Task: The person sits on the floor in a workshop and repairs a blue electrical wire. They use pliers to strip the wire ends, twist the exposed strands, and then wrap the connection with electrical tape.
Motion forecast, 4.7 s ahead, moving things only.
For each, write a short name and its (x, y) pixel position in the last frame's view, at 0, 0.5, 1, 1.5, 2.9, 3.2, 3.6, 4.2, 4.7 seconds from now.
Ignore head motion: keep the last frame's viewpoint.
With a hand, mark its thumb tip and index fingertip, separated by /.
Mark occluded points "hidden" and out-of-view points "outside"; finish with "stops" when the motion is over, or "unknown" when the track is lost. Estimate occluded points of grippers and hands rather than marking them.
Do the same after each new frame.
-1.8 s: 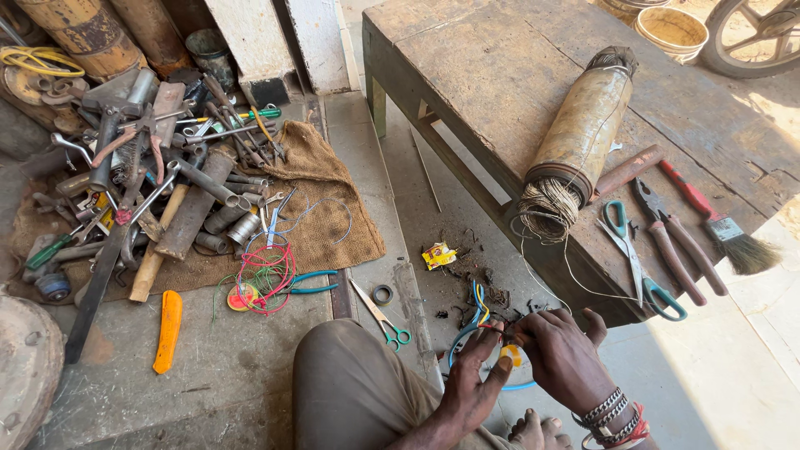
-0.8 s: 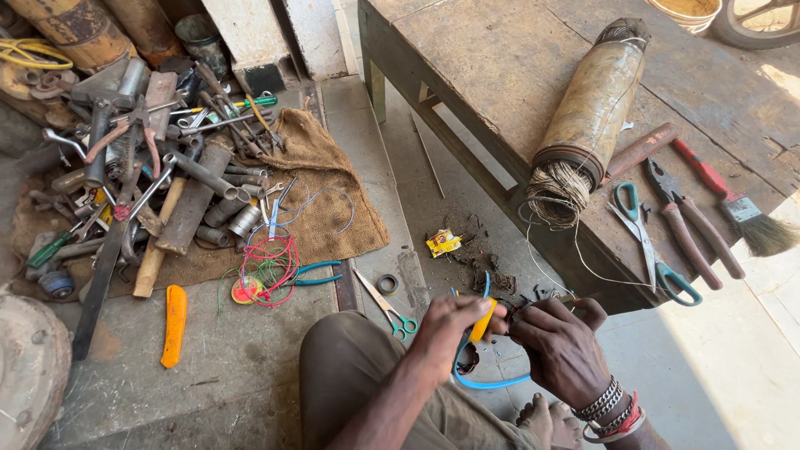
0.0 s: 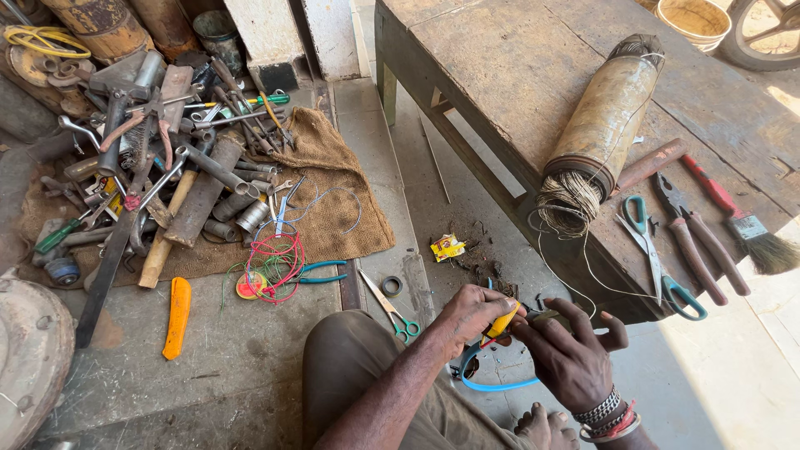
blue electrical cable: (479, 386) (483, 392) (529, 386) (504, 388) (509, 358) (486, 306) (507, 383) (480, 401) (474, 397)
yellow-backed black tape strip: (502, 321) (511, 346) (493, 345) (520, 332) (502, 344) (504, 342) (490, 373) (497, 329) (503, 326)
left hand: (515, 303)/(523, 313) (497, 334)/(495, 345) (456, 325)/(518, 351) (508, 404)/(544, 380) (491, 339)/(494, 307) (495, 313)/(513, 330) (493, 358)/(494, 373) (505, 317)/(509, 323) (480, 306)/(478, 304)
right hand: (530, 339)/(513, 322) (528, 357)/(527, 342) (533, 358)/(523, 340) (539, 343)/(529, 331) (521, 341)/(516, 327) (529, 337)/(520, 321) (531, 336)/(527, 328) (529, 351)/(515, 332) (522, 353)/(510, 338)

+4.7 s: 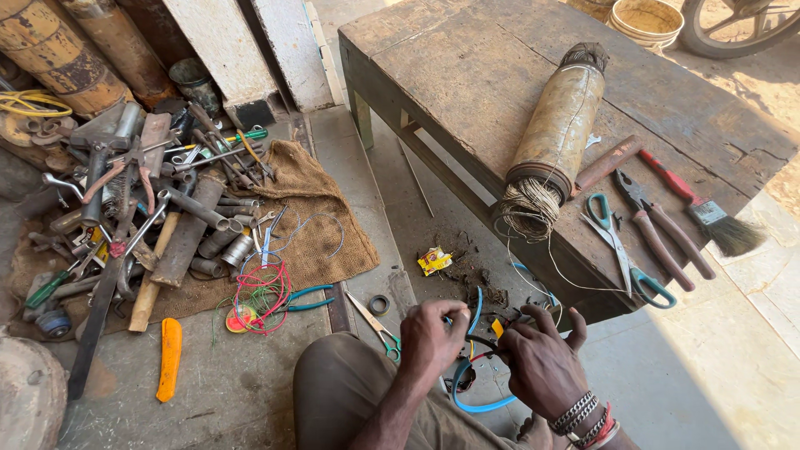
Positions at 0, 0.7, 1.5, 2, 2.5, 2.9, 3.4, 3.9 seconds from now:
blue electrical cable: (470, 408) (497, 399) (477, 397) (481, 408) (479, 407) (463, 360) (458, 350) (506, 400)
yellow-backed black tape strip: (492, 333) (516, 383) (475, 335) (485, 336) (503, 324) (503, 358) (498, 381) (473, 396)
left hand: (468, 315)/(466, 313) (499, 363)/(510, 371) (481, 326)/(493, 333) (493, 323)/(502, 329) (466, 304)/(468, 307) (503, 375)/(494, 340) (502, 365)/(502, 345) (473, 371)/(486, 391)

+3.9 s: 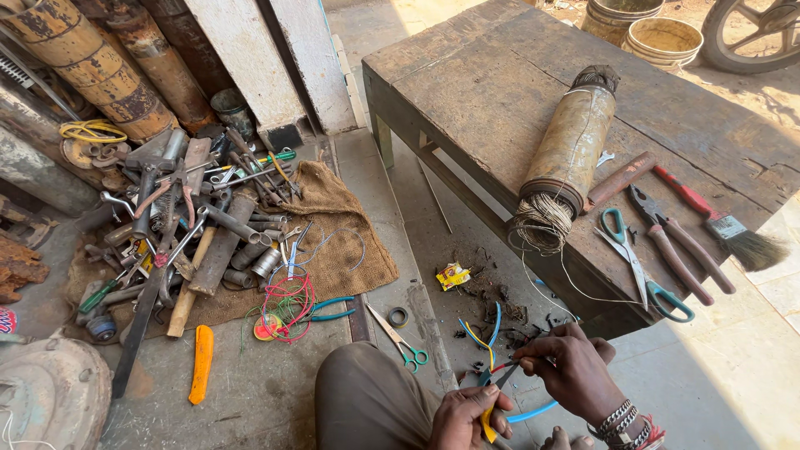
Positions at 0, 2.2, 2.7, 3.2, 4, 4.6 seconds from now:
blue electrical cable: (525, 415) (609, 386) (495, 438) (494, 431) (513, 428) (495, 418)
yellow-backed black tape strip: (491, 410) (511, 361) (525, 366) (519, 378) (673, 235) (648, 241)
left hand: (491, 384)/(505, 405) (497, 343)/(498, 339) (494, 359)/(501, 356) (495, 356)/(495, 353) (501, 371)/(500, 367) (498, 373)/(495, 367)
right hand: (521, 364)/(515, 350) (490, 364)/(506, 354) (502, 363)/(501, 348) (499, 365)/(505, 370) (655, 229)/(655, 216) (519, 372)/(507, 361)

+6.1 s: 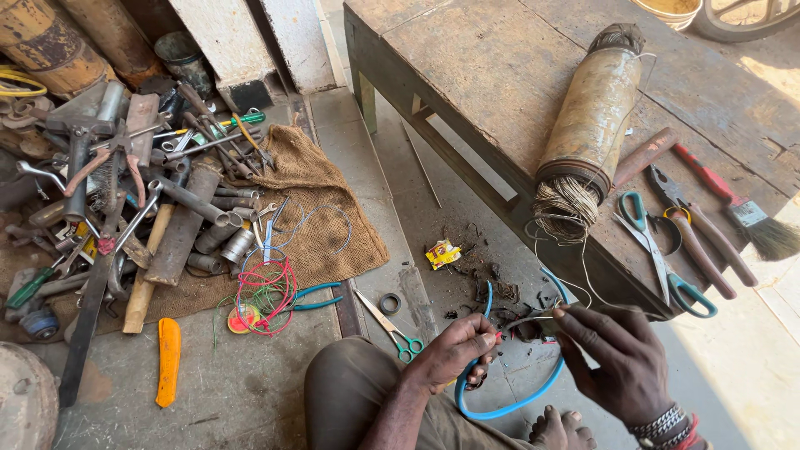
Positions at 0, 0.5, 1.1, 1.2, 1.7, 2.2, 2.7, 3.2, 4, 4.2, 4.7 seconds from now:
blue electrical cable: (494, 414) (466, 398) (496, 418) (494, 412) (497, 398) (487, 398) (488, 387) (489, 397) (493, 393) (488, 394) (487, 395)
black tape roll with red core: hidden hidden hidden hidden hidden (518, 348) (517, 344) (505, 353) (558, 341) (516, 366) (508, 346)
left hand: (494, 336)/(492, 341) (515, 314)/(519, 319) (531, 322)/(543, 319) (520, 318)/(527, 313) (473, 297)/(466, 308) (491, 330)/(499, 315) (503, 334)/(503, 326) (494, 326)/(488, 330) (484, 328)/(488, 326) (481, 326)/(484, 325) (494, 339)/(494, 323)
right hand: (564, 341)/(557, 313) (396, 310)/(383, 289) (397, 312)/(384, 295) (456, 325)/(435, 318) outside (519, 379)/(519, 324) (509, 367)/(519, 321) (503, 377)/(503, 333) (577, 363)/(553, 315) (522, 386)/(505, 343) (510, 362)/(504, 323)

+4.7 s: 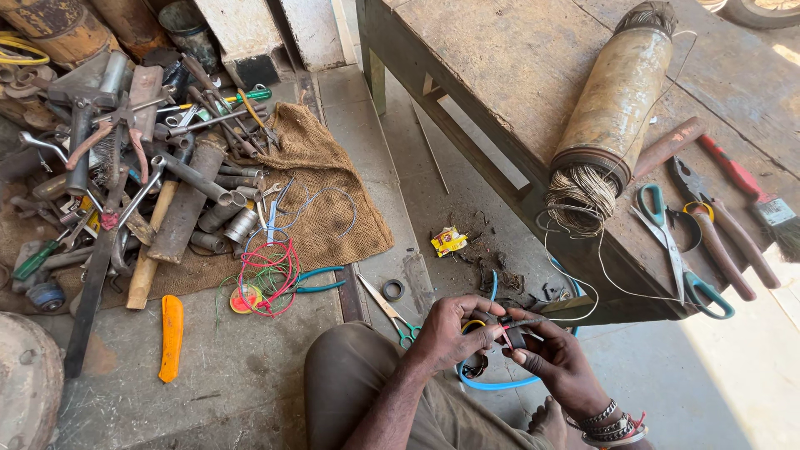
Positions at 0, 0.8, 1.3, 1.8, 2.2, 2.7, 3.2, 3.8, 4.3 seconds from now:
blue electrical cable: (490, 386) (487, 387) (492, 388) (491, 391) (491, 393) (497, 402) (491, 395) (513, 390) (509, 382)
black tape roll with red core: (514, 337) (513, 338) (513, 340) (511, 342) (515, 345) (519, 341) (511, 344) (517, 320) (517, 317)
left hand: (500, 331)/(501, 314) (495, 332)/(504, 319) (490, 316)/(493, 312) (512, 319)/(491, 324) (514, 330)/(498, 329) (497, 332)/(497, 326) (495, 322)/(493, 320) (505, 341)/(504, 339) (500, 335)/(512, 319)
right hand: (515, 354)/(510, 314) (515, 357)/(511, 319) (513, 358)/(510, 319) (509, 366)/(511, 329) (512, 365)/(514, 328) (521, 358)/(517, 325) (502, 371)/(516, 353) (528, 316)/(539, 321) (528, 337)/(523, 325)

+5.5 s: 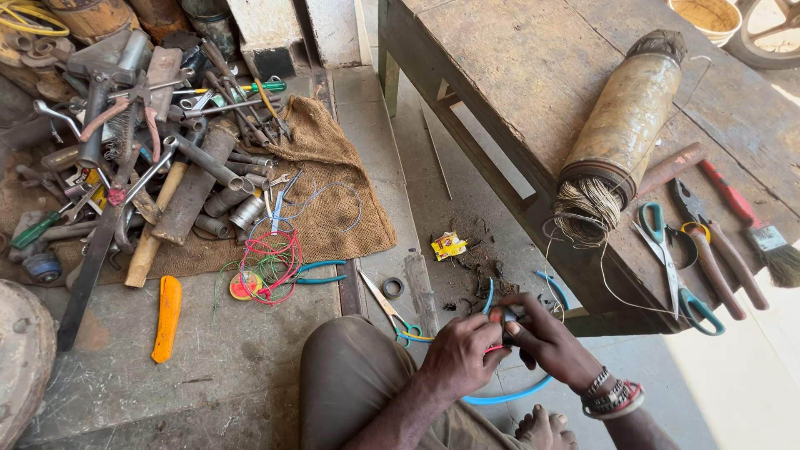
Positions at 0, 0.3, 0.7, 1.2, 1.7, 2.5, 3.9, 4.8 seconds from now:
blue electrical cable: (498, 399) (502, 393) (496, 408) (488, 403) (502, 392) (486, 399) (484, 396) (512, 368)
black tape roll with red core: (505, 320) (514, 333) (511, 358) (509, 337) (511, 332) (501, 366) (502, 370) (508, 337)
left hand: (508, 354)/(497, 337) (508, 348)/(507, 335) (490, 338)/(494, 335) (489, 329)/(487, 327) (511, 353)/(507, 341) (485, 342)/(494, 336) (486, 350)/(490, 347) (506, 351)/(503, 339)
right hand: (507, 324)/(505, 312) (518, 336)/(514, 322) (516, 343)/(516, 334) (506, 359)/(527, 322) (511, 327)/(519, 341) (512, 365)/(506, 339) (514, 357)/(506, 342) (504, 324)/(516, 339)

